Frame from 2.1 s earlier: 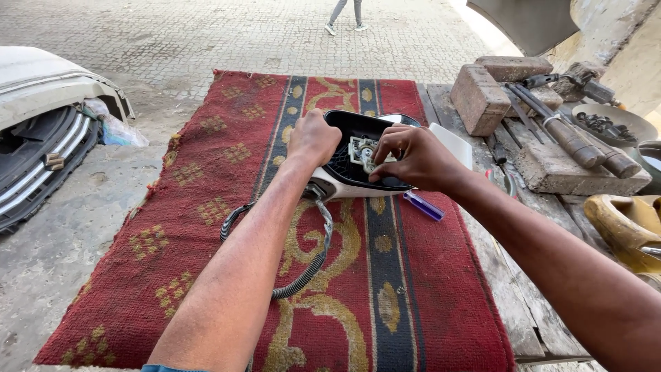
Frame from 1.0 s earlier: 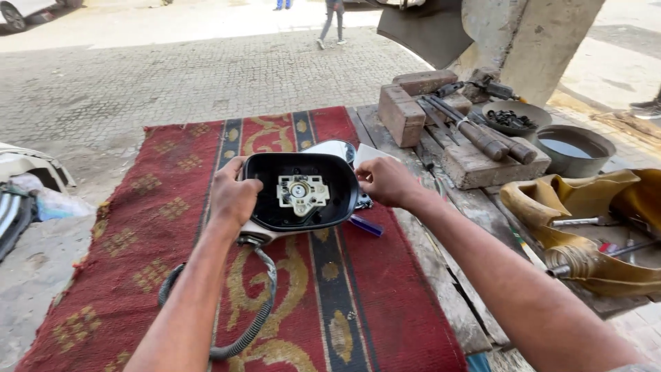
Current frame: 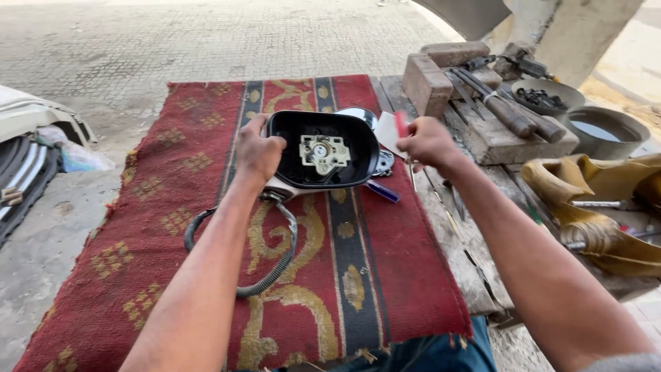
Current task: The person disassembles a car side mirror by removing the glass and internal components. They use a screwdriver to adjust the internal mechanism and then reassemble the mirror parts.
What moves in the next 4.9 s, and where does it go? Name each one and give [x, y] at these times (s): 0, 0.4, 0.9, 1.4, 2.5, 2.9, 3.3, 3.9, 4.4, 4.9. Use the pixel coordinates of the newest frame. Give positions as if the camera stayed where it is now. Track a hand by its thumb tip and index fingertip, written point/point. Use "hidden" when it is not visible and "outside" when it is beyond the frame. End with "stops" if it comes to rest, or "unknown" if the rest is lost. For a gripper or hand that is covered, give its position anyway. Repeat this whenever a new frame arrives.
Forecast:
red-handled screwdriver: [405, 147] [376, 87] [342, 107] [339, 114] [335, 118] [338, 118] [342, 116] [341, 116] [364, 91] [330, 146]
left hand: [286, 148]/[288, 129] [275, 145]/[272, 113] [275, 143]/[283, 124] [284, 143]/[289, 122] stops
right hand: [401, 144]/[400, 143] [372, 91]/[413, 0] [337, 117]/[338, 64] [335, 85]/[335, 82] [329, 104]/[338, 114] [336, 123]/[335, 115] [333, 120]/[334, 102] [322, 102]/[347, 108] [340, 84]/[345, 92] [315, 181]/[310, 131]

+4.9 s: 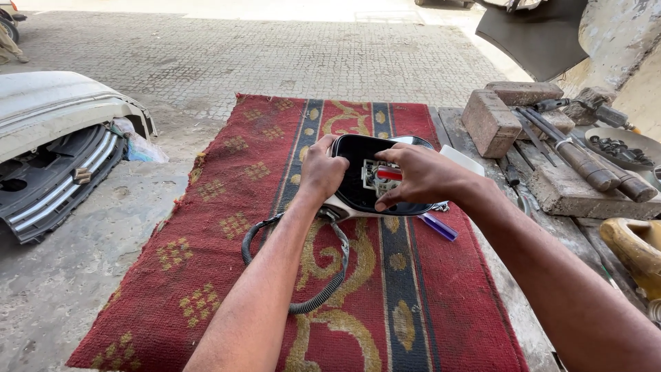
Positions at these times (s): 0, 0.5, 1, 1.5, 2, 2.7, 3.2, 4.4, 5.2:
red-handled screwdriver: [395, 176] [396, 169] [393, 168] [394, 172] [425, 130] [404, 177] [407, 176] [401, 194] [411, 194]
left hand: [343, 164]/[350, 143] [337, 163]/[348, 146] [337, 158]/[349, 150] [336, 158]/[351, 150] [337, 163]/[350, 152] [331, 160]/[343, 153] [330, 159]/[342, 151] [333, 159]/[342, 149] [347, 164]/[352, 148]
right hand: [375, 209]/[375, 158] [373, 200]/[374, 162] [374, 206]/[372, 165] [374, 206]/[373, 168] [410, 128]/[408, 123] [393, 183]/[361, 195] [393, 195]/[367, 193] [401, 196]/[386, 189] [397, 190]/[388, 187]

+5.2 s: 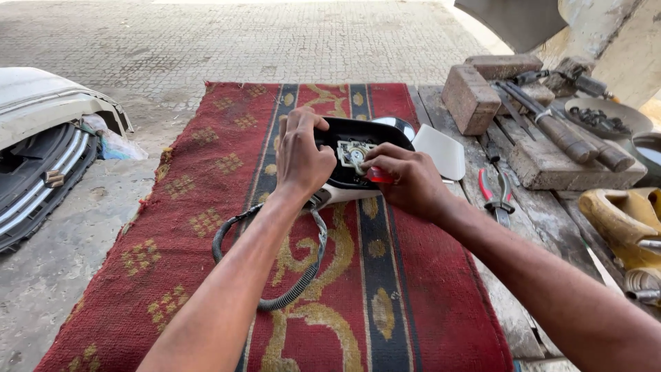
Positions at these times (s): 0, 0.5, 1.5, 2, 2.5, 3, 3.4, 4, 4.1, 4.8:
car side mirror housing with cable: [356, 157] [356, 157] [358, 156] [358, 154] [357, 154] [357, 155] [356, 157] [374, 168] [375, 165] [374, 162]
red-handled screwdriver: [387, 177] [390, 176] [387, 170] [390, 174] [389, 173] [391, 153] [380, 157] [425, 125] [416, 103] [417, 112]
left hand: [320, 149]/[324, 133] [350, 176]/[358, 178] [369, 192]/[364, 167] [365, 206]/[362, 172] [355, 167]/[349, 171] [324, 131]/[317, 130] [322, 136]/[320, 138] [340, 133]/[342, 127] [334, 133]/[337, 135] [338, 130]/[332, 134]
right hand: [373, 174]/[363, 171] [373, 172]/[365, 172] [377, 168]/[366, 167] [376, 171]/[365, 169] [367, 177]/[365, 172] [363, 177]/[365, 165] [365, 178]/[370, 162] [393, 75]/[389, 113] [406, 63]/[389, 82] [400, 99]/[414, 88]

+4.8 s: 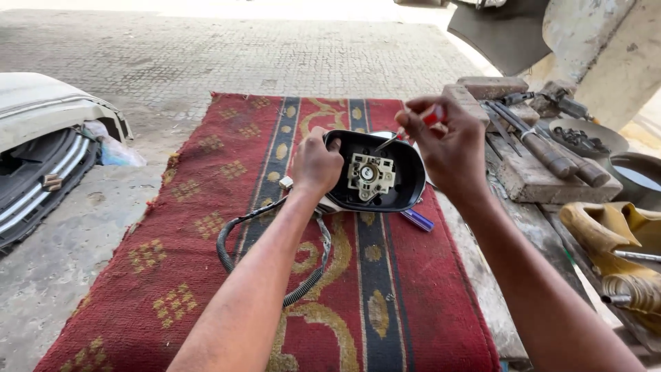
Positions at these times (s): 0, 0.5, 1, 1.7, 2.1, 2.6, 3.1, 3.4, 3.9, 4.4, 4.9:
car side mirror housing with cable: [371, 173] [370, 171] [370, 171] [353, 175] [347, 184] stops
red-handled screwdriver: [411, 127] [402, 138] [402, 135] [370, 139] [368, 134] [359, 141] [362, 136] [360, 138] [365, 137] [358, 139] [358, 143]
left hand: [338, 142]/[332, 145] [336, 142]/[332, 145] [334, 142]/[332, 143] [314, 153]/[313, 149] [308, 162]/[309, 159] [305, 170]/[311, 165] stops
right hand: [396, 115]/[408, 106] [389, 132]/[398, 122] [389, 130]/[397, 141] [367, 139]/[375, 143] [362, 141]/[369, 145] [361, 149]/[350, 149] [368, 67]/[365, 118] [350, 69]/[359, 119] [369, 70]/[382, 111] [344, 137]/[373, 148] [351, 141]/[358, 141]

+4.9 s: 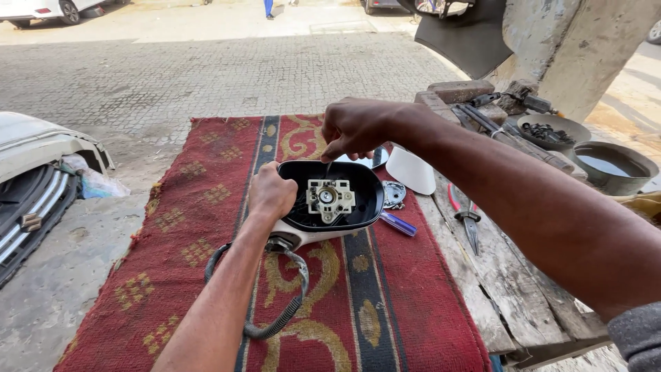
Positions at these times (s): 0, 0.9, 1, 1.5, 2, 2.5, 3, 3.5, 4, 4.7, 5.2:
car side mirror housing with cable: [328, 197] [329, 196] [329, 199] [330, 200] [334, 205] [332, 226] [334, 227] stops
red-handled screwdriver: [333, 158] [335, 150] [333, 153] [336, 151] [338, 142] [351, 157] [349, 173] [351, 170] [350, 171] [349, 173] [349, 179]
left hand: [285, 187]/[291, 178] [287, 186]/[292, 178] [286, 187]/[293, 178] [289, 188]/[301, 176] [292, 186]/[307, 175] [322, 200]/[333, 190] [315, 204]/[334, 186] [312, 208]/[331, 189] [311, 198]/[327, 189] [314, 209]/[334, 191] [315, 204]/[332, 189]
right hand: [326, 157]/[333, 157] [332, 154]/[342, 163] [333, 154]/[340, 159] [332, 156]/[337, 138] [322, 128]/[323, 106] [335, 154]/[327, 132] [335, 113]/[330, 154] [336, 109]/[333, 146] [355, 117]/[346, 152] [327, 122]/[336, 153] [334, 119]/[338, 158]

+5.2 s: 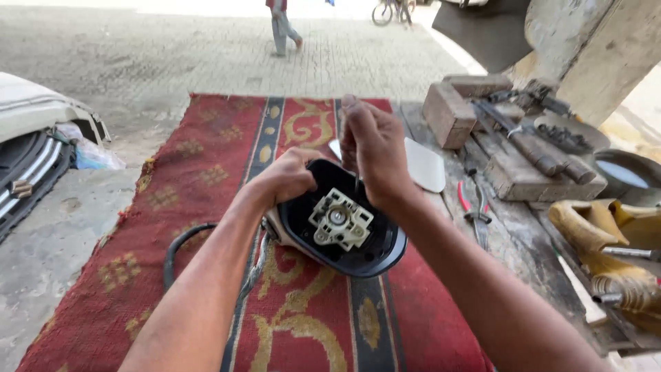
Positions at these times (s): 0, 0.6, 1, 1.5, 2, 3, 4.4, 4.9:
red-handled screwdriver: [358, 170] [358, 177] [360, 178] [358, 168] [362, 158] [361, 159] [369, 151] [365, 152]
right hand: [347, 102]/[349, 146] [333, 126]/[354, 156] [329, 124]/[342, 166] [339, 118]/[329, 135] [346, 139]/[335, 107] [349, 149]/[343, 118] [355, 134]/[359, 112] [366, 134]/[352, 109]

